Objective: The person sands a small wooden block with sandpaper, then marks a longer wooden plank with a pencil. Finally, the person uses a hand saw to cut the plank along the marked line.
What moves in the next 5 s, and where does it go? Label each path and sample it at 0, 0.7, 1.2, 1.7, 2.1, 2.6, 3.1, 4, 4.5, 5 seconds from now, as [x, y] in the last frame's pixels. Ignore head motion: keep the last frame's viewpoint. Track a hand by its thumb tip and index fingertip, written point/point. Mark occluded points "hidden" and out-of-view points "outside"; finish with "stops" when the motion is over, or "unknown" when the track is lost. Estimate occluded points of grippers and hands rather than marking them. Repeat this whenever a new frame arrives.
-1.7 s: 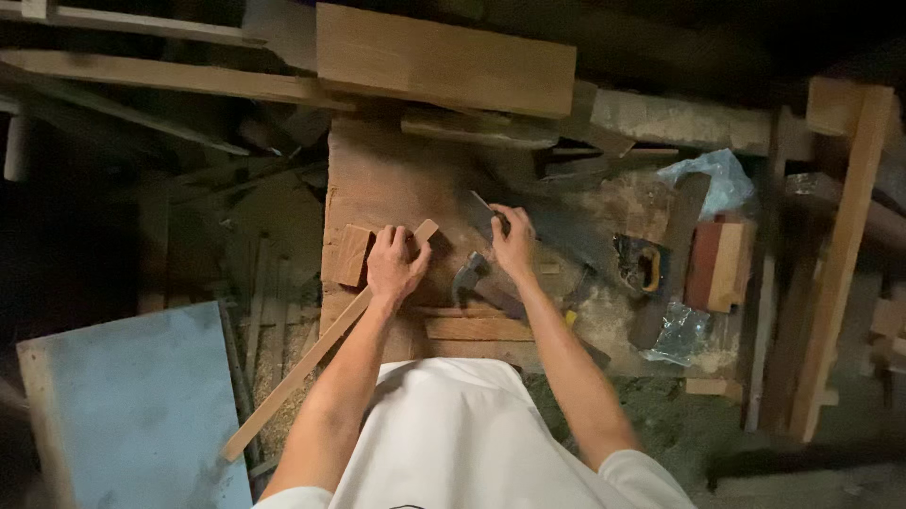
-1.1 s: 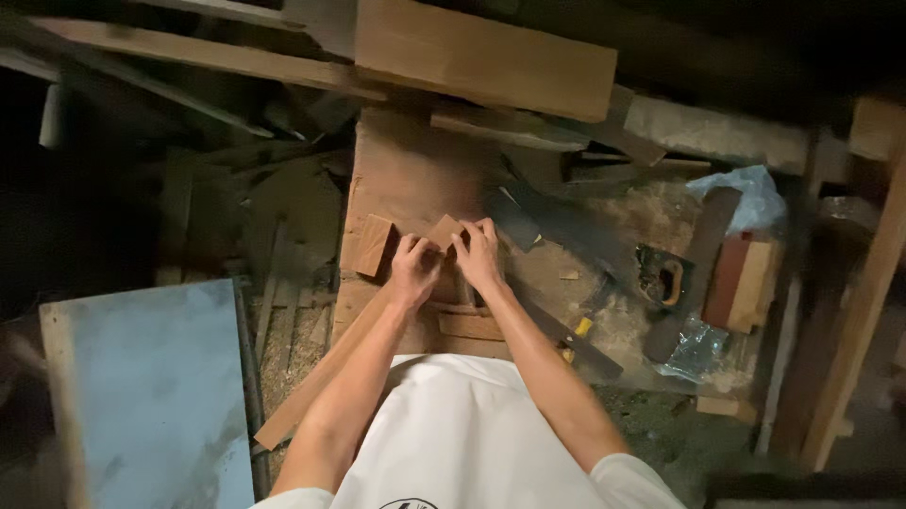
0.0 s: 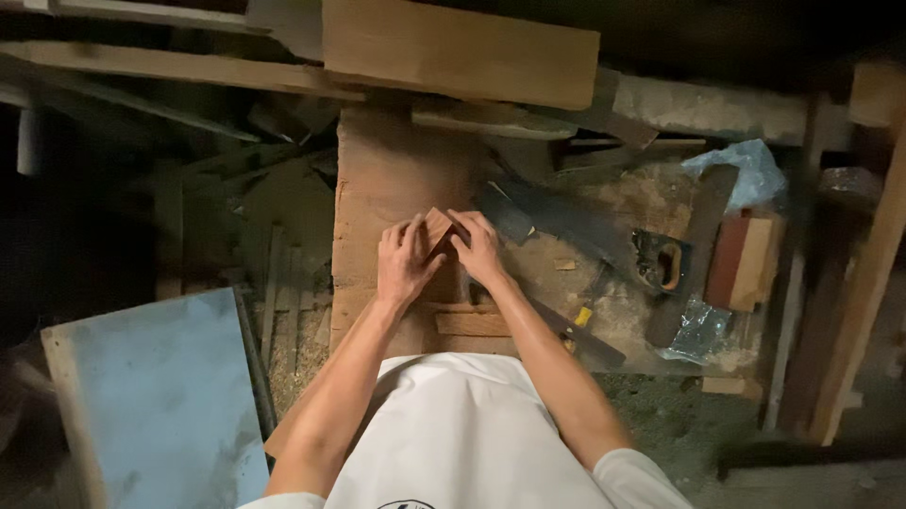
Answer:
long wooden plank: [348, 346] [324, 328] [319, 331] [315, 338] [315, 345] [323, 346] [319, 347] [323, 344] [327, 340] [332, 338]
left hand: [439, 258]/[416, 218] [418, 270]/[400, 243] [421, 272]/[403, 243] [420, 272]/[403, 242] [421, 271]/[404, 242] stops
right hand: [456, 237]/[453, 211] [436, 223]/[445, 202] [438, 224]/[451, 207] [440, 223]/[452, 209] [443, 223]/[453, 209] [441, 227]/[450, 212] [440, 226]/[449, 211] [451, 234]/[454, 211] [444, 227]/[447, 212] [476, 212]/[490, 196]

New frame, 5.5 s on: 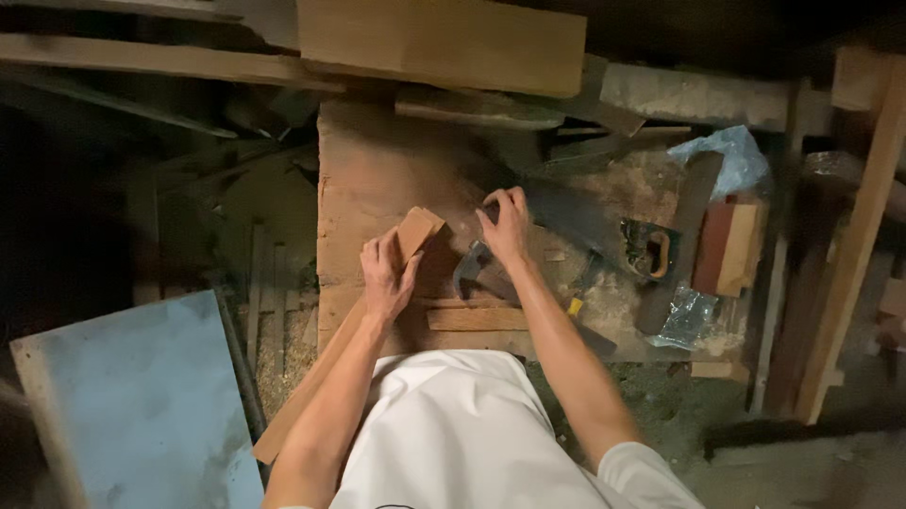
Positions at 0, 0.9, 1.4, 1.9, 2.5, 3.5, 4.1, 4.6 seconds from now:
small wooden block: [415, 233] [392, 230] [379, 220] [358, 225] [370, 249] [438, 227] [401, 204] [400, 226]
dark sandpaper piece: [484, 206] [396, 198] [368, 193] [367, 231] [384, 226] [375, 235] [378, 222] [374, 222]
left hand: [418, 254]/[394, 228] [406, 233]/[376, 211] [395, 223]/[364, 203] [365, 216]/[338, 209] [386, 247]/[371, 227] [388, 241]/[368, 214] [393, 238]/[367, 205] [394, 246]/[371, 204]
right hand: [477, 211]/[491, 200] [408, 207]/[399, 189] [388, 202]/[377, 184] [390, 225]/[367, 207] [402, 229]/[419, 205] [432, 224]/[434, 203] [391, 213]/[398, 184] [406, 238]/[385, 211]

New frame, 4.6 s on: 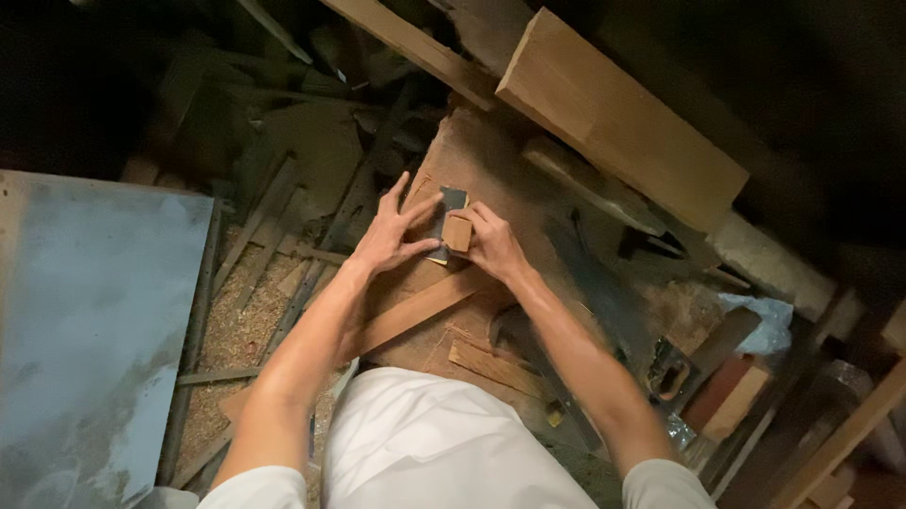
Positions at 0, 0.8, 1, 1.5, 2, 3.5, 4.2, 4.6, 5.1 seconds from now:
small wooden block: [457, 233] [461, 230] [456, 246] [461, 218] [455, 246] [458, 248] [464, 215] [466, 245] [460, 252]
left hand: [439, 246]/[439, 199] [438, 265]/[445, 202] stops
right hand: [455, 246]/[453, 213] [452, 244]/[454, 216] [455, 242]/[453, 214] [458, 236]/[460, 211] [457, 240]/[452, 215] [464, 258]/[454, 231] [456, 228]/[462, 196] [461, 258]/[462, 227] [454, 263]/[459, 231]

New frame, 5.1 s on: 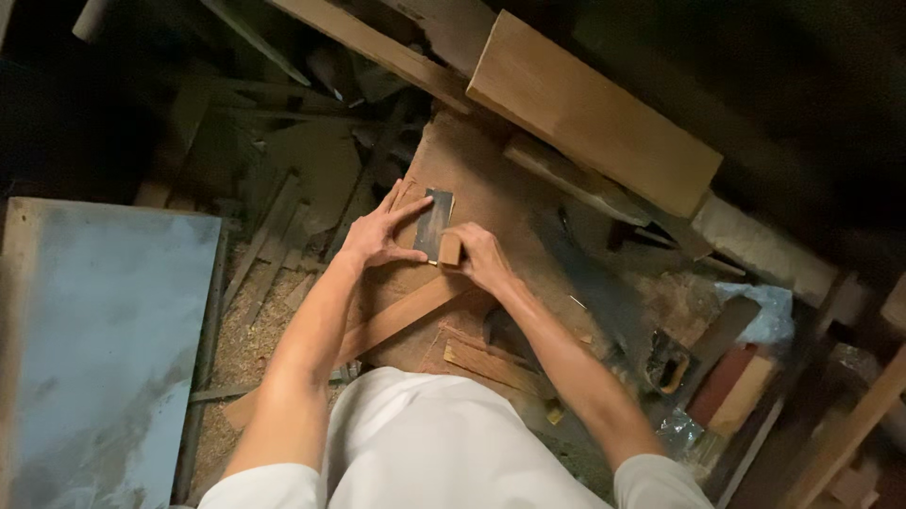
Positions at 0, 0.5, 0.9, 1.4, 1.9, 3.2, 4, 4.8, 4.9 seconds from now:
small wooden block: [450, 250] [449, 247] [498, 216] [503, 228] [500, 226] [442, 237] [444, 222] [450, 242] [445, 215]
left hand: [424, 266]/[429, 198] [427, 264]/[431, 197] [439, 240]/[449, 192] [459, 254]/[470, 207] [454, 260]/[462, 228] [433, 262]/[424, 202] stops
right hand: [445, 262]/[447, 230] [441, 258]/[445, 230] [486, 224]/[486, 205] [487, 241]/[494, 213] [481, 236]/[491, 211] [442, 246]/[437, 219] [436, 236]/[437, 205] [444, 246]/[442, 218] [440, 229]/[443, 200]

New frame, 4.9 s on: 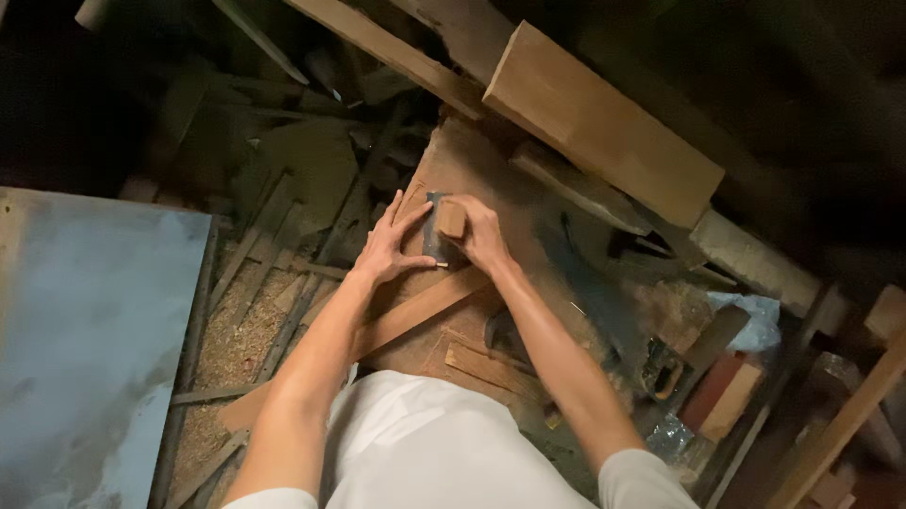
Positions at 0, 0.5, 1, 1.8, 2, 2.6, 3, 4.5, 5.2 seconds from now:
small wooden block: [450, 221] [453, 231] [449, 246] [461, 224] [476, 218] [451, 233] [452, 232] [450, 229] [457, 232]
right hand: [445, 234]/[449, 205] [441, 251]/[446, 219] [441, 256]/[445, 228] [448, 244]/[460, 217] [477, 229]/[470, 223] [436, 215]/[453, 193] [436, 226]/[446, 199] [444, 239]/[441, 211] [450, 239]/[453, 215]

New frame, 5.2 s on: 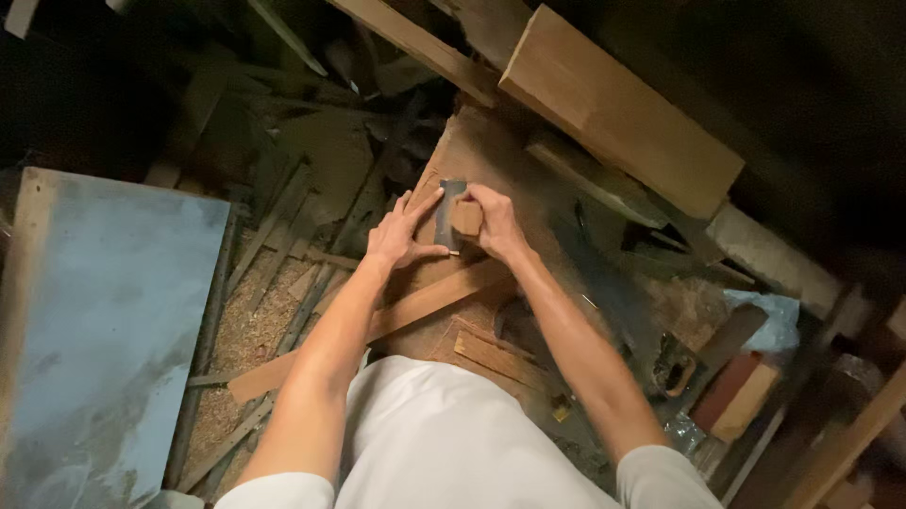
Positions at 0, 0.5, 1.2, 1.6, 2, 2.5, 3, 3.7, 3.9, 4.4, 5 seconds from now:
small wooden block: [466, 218] [464, 231] [464, 241] [524, 228] [542, 240] [529, 235] [482, 217] [484, 212] [481, 208] [481, 224] [480, 239]
dark sandpaper piece: [447, 215] [450, 208] [452, 210] [460, 216] [479, 211] [479, 211] [460, 221] stops
left hand: [447, 257]/[440, 187] [446, 256]/[441, 187] [447, 254]/[440, 186] [471, 228]/[455, 182] [521, 257]/[519, 237] [483, 220]/[481, 223] [461, 253]/[454, 185] stops
right hand: [458, 224]/[462, 200] [452, 243]/[463, 216] [458, 241]/[462, 219] [512, 250]/[519, 212] [532, 263]/[534, 224] [517, 254]/[523, 223] [469, 226]/[477, 198] [472, 219]/[478, 196] [468, 219]/[479, 193] [471, 224]/[477, 200] [471, 249]/[479, 221]

